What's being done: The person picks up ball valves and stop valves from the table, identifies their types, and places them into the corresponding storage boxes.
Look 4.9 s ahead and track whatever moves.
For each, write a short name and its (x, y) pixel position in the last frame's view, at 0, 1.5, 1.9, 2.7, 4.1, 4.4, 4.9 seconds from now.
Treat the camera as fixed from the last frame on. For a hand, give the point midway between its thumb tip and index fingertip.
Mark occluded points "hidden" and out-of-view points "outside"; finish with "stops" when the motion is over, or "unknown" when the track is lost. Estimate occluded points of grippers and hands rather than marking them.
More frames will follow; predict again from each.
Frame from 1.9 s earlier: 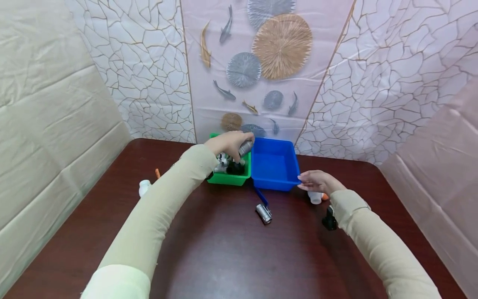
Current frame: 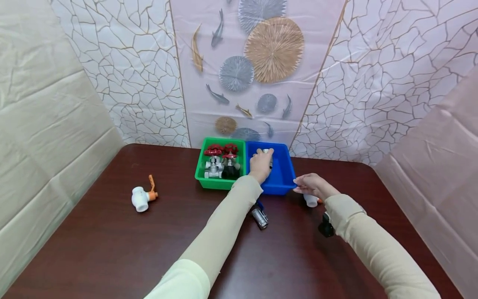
large steel ball valve: (268, 155) (268, 165) (268, 164) (265, 165) stops
left hand: (277, 158) (271, 162) (273, 162) (271, 157) (249, 155) (249, 162) (256, 176)

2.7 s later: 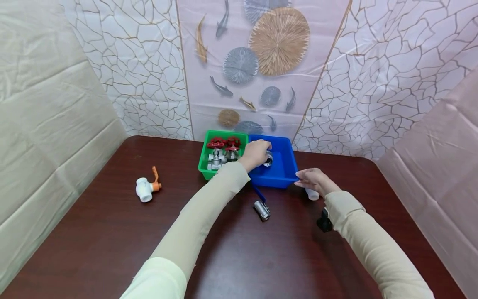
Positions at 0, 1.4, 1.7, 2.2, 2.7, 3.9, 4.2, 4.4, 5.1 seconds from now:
left hand: (274, 151) (252, 148) (252, 155) (259, 170) (253, 179) unknown
right hand: (301, 173) (301, 174) (299, 174) (302, 173) (301, 173) (302, 174) (302, 178) (297, 183) (273, 193)

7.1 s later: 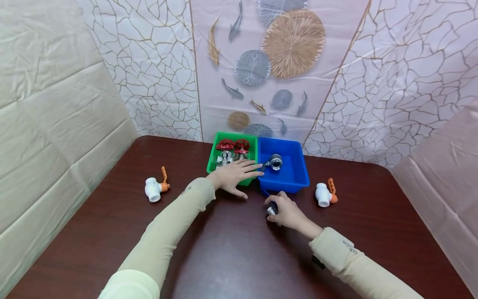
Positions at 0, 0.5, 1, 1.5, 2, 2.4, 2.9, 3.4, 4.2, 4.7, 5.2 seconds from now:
small steel ball valve with blue lever: (272, 210) (276, 205) (278, 189) (280, 170) (283, 162) (285, 155) (288, 157) (289, 165) hidden hidden hidden
right hand: (271, 210) (274, 203) (276, 187) (279, 168) (283, 156) (286, 150) (288, 153) (291, 161) (289, 167) (288, 165) (289, 162)

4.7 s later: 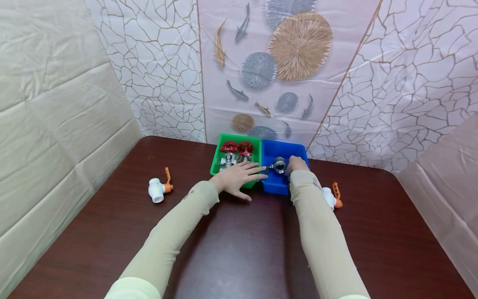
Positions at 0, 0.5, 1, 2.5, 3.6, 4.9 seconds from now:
right hand: (292, 168) (293, 165) (295, 162) (308, 156) (318, 171) (315, 179)

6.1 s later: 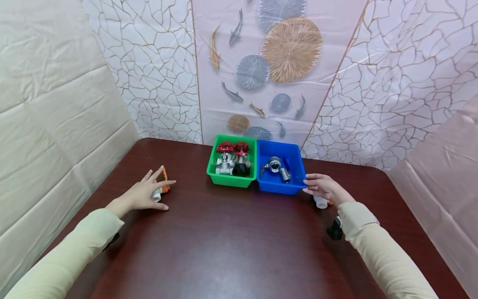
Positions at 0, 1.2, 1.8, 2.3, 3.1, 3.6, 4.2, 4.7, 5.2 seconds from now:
white plastic ball valve with orange lever: (159, 192) (160, 187) (171, 178) (185, 175) (233, 168) (258, 168) (274, 166) (284, 171) (282, 170)
left hand: (178, 193) (174, 190) (184, 183) (199, 180) (245, 174) (269, 174) (285, 169) (294, 172) (291, 172)

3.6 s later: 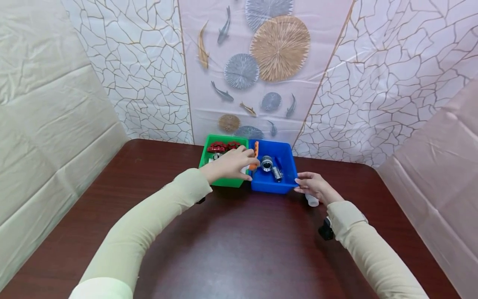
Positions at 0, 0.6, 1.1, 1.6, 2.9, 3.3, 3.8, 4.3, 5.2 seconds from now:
white plastic ball valve with orange lever: (248, 168) (264, 166) (275, 170) (273, 169) (274, 173) (273, 173) (266, 175) stops
left hand: (260, 173) (276, 168) (286, 171) (283, 171) (281, 169) (281, 170) (277, 169) (269, 167) (256, 180)
right hand: (299, 177) (299, 177) (300, 177) (299, 177) (300, 177) (299, 177) (299, 177) (300, 177) (305, 185)

